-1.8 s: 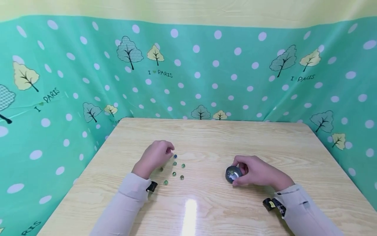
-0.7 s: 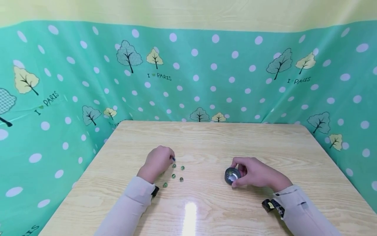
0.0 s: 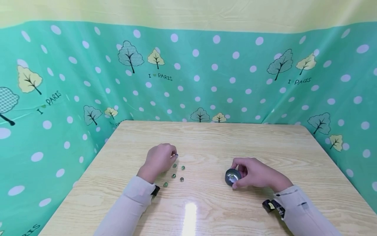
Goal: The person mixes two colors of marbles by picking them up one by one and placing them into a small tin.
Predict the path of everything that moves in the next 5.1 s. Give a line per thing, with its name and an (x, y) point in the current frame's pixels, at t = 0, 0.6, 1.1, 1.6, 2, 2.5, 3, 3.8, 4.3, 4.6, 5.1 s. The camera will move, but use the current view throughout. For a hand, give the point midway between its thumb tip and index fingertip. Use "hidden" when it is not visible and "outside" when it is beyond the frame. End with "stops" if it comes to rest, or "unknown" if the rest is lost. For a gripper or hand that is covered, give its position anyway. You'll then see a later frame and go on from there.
dark blue glass marble: (177, 155) (185, 156) (196, 162) (210, 166) (218, 169) (225, 171) (228, 174) (229, 174) (229, 177) stops
left hand: (173, 157) (182, 157) (194, 163) (208, 168) (216, 171) (223, 174) (226, 175) (227, 176) (227, 176) (226, 174) (204, 168)

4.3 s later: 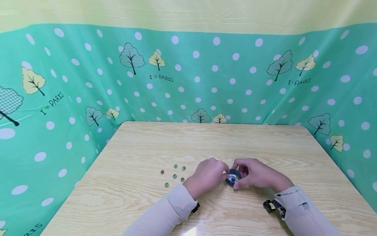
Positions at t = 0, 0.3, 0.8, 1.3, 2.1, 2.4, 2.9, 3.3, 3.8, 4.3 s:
left hand: (227, 176) (226, 175) (205, 169) (192, 166) (169, 167) (162, 171) (158, 174) (153, 172) (157, 173) (168, 168)

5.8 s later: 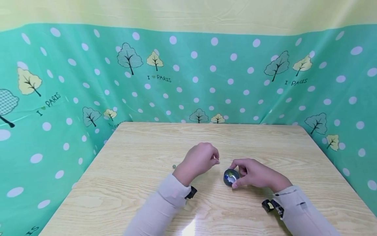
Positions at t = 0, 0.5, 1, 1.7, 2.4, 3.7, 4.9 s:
brownish glass marble: (219, 162) (228, 168) (230, 174) (230, 175) (230, 176) (231, 179) (231, 179)
left hand: (217, 163) (227, 169) (229, 177) (230, 178) (230, 179) (226, 177) (194, 167)

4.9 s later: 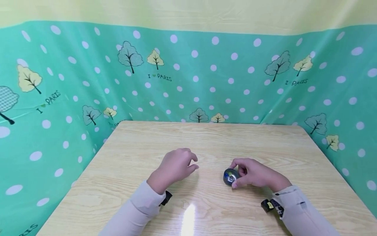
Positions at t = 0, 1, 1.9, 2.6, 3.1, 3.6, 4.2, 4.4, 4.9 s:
green glass marble: (174, 165) (174, 165) (174, 165) (174, 165) (174, 165) (174, 164) (176, 163) (178, 162) (182, 161)
left hand: (195, 166) (179, 160) (171, 166) (171, 168) (171, 168) (171, 167) (173, 164) (175, 163) (178, 164)

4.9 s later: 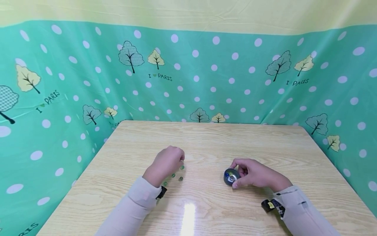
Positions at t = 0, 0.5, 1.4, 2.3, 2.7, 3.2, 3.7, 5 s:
green glass marble: (182, 161) (189, 165) (205, 170) (220, 170) (225, 175) (226, 177) (229, 175) (230, 175)
left hand: (179, 164) (187, 167) (204, 172) (220, 173) (223, 177) (225, 179) stops

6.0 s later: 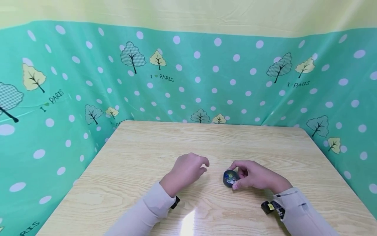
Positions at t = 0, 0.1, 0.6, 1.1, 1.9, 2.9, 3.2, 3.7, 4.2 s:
green glass marble: (174, 175) (174, 175) (174, 175) (174, 175) (174, 175) (175, 174) (175, 171) (179, 169) (190, 172)
left hand: (205, 170) (203, 169) (190, 167) (173, 158) (166, 163) (170, 177) (171, 174) (175, 173) (187, 175)

